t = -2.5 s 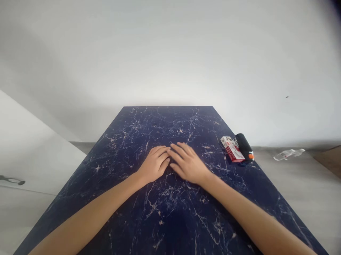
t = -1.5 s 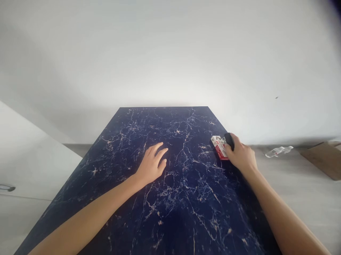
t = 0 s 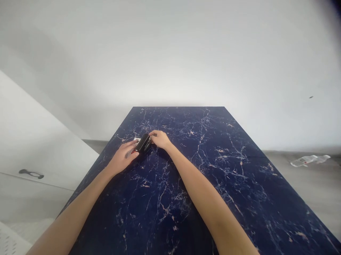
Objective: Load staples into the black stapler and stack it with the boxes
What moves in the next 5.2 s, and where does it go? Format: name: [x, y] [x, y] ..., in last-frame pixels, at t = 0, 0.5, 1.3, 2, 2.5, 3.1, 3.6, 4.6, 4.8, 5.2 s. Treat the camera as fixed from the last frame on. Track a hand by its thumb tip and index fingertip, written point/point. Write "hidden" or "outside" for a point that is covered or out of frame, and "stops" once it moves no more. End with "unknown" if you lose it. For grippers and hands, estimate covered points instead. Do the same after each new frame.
silver strip of staples: hidden hidden hidden hidden hidden hidden [147, 143] [165, 138] stops
left hand: [138, 153]/[140, 145] [133, 149]/[135, 144] [135, 151]/[135, 148] [139, 153]/[136, 151] [130, 156]/[129, 149] [132, 148]/[132, 141] [132, 147]/[134, 144] [180, 181]/[189, 171] stops
right hand: [152, 136]/[148, 136] [158, 144]/[155, 145] [158, 141]/[155, 140] [148, 144]/[148, 132] [150, 143]/[146, 133] [153, 143]/[149, 135] [152, 143]/[149, 138] [185, 179]/[178, 163] stops

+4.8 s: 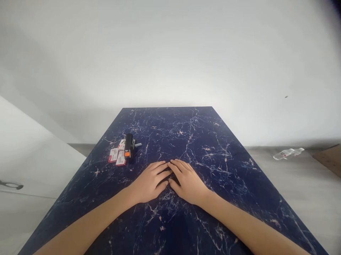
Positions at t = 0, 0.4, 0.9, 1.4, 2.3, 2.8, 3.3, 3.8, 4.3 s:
black stapler with orange button: [129, 146] [129, 146] [129, 146] [140, 145] [172, 174] [170, 163] [170, 160] [169, 158] [168, 158]
red and white staple box: [113, 155] [113, 155] [122, 158] [130, 161] [137, 177] [142, 188] stops
small white box with stapler picture: [122, 144] [122, 144] [127, 144] [132, 144] [142, 149] [150, 153] stops
left hand: [167, 182]/[176, 171] [166, 180]/[174, 171] [120, 145]/[123, 144] [138, 148]/[134, 133] [168, 195]/[178, 177] [152, 164]/[160, 159] [153, 164]/[159, 161] [155, 165]/[159, 158] [145, 151]/[149, 145]
right hand: [173, 179]/[166, 164] [172, 178]/[166, 163] [173, 177]/[167, 168] [173, 177]/[167, 168] [184, 171]/[172, 162] [178, 168]/[174, 162] [185, 163]/[183, 160] [191, 165]/[184, 167] [188, 164]/[182, 164]

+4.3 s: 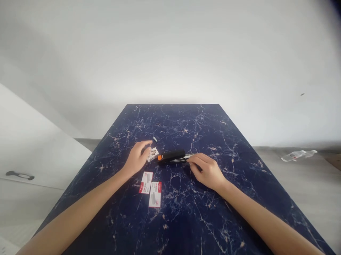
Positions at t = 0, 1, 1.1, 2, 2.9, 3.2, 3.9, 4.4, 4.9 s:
black stapler with orange button: [172, 157] [181, 156] [180, 156] [173, 156] [173, 156] [173, 156] [173, 156] [173, 157] [172, 153]
silver strip of staples: [155, 140] hidden hidden [192, 153] hidden hidden hidden hidden hidden
left hand: [150, 148]/[153, 143] [181, 170]/[189, 172] [179, 169]/[187, 171] [169, 159]/[172, 153] [168, 159]/[172, 152] [168, 159]/[172, 153] [168, 159]/[172, 152] [170, 162]/[171, 152] [171, 159]/[170, 146]
right hand: [194, 164]/[186, 163] [187, 170]/[179, 165] [186, 169]/[179, 165] [197, 156]/[192, 153] [196, 158]/[190, 156] [196, 158]/[190, 155] [196, 158]/[190, 156] [188, 164]/[193, 168] [181, 170]/[184, 171]

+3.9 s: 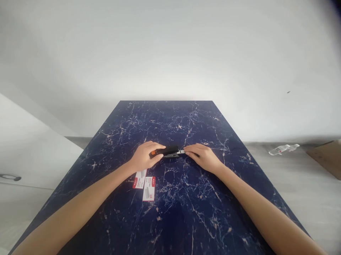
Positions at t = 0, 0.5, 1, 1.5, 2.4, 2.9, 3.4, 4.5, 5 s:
black stapler with orange button: [166, 152] [167, 152] [166, 148] [173, 156] [173, 157] [168, 164] stops
red and white staple box: [140, 180] [140, 180] [140, 180] [140, 180] [152, 175] [158, 173] [160, 173] [159, 170] [159, 170]
small white box with stapler picture: [144, 149] [144, 149] [144, 149] [144, 149] [144, 149] [144, 149] [144, 149] [143, 149] [157, 150]
left hand: [162, 154]/[165, 148] [163, 157]/[165, 147] [164, 154]/[164, 142] [164, 163]/[167, 149] [144, 199]/[158, 186] [160, 179]/[166, 168] [160, 180]/[168, 166] [142, 157]/[145, 142] [155, 158]/[148, 158]
right hand: [188, 152]/[183, 151] [181, 159]/[186, 162] [174, 165]/[178, 165] [181, 158]/[179, 159] [180, 159]/[178, 160] [177, 171]/[171, 164] [177, 173]/[173, 168] [177, 173]/[175, 171] [177, 172]/[175, 170]

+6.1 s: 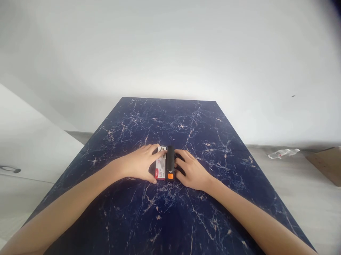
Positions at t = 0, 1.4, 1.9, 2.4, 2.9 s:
black stapler with orange button: [170, 163] [246, 143] [248, 147] stops
red and white staple box: [160, 168] [233, 153] [235, 153] stops
small white box with stapler picture: [163, 151] [235, 142] [230, 141] stops
left hand: [156, 184]/[167, 149] [239, 166]/[236, 136] [223, 164]/[210, 168] [179, 168]/[173, 172] [179, 169]/[172, 172]
right hand: [178, 170]/[176, 169] [239, 144]/[243, 139] [224, 155]/[218, 157] [184, 164]/[185, 168] [185, 166]/[186, 169]

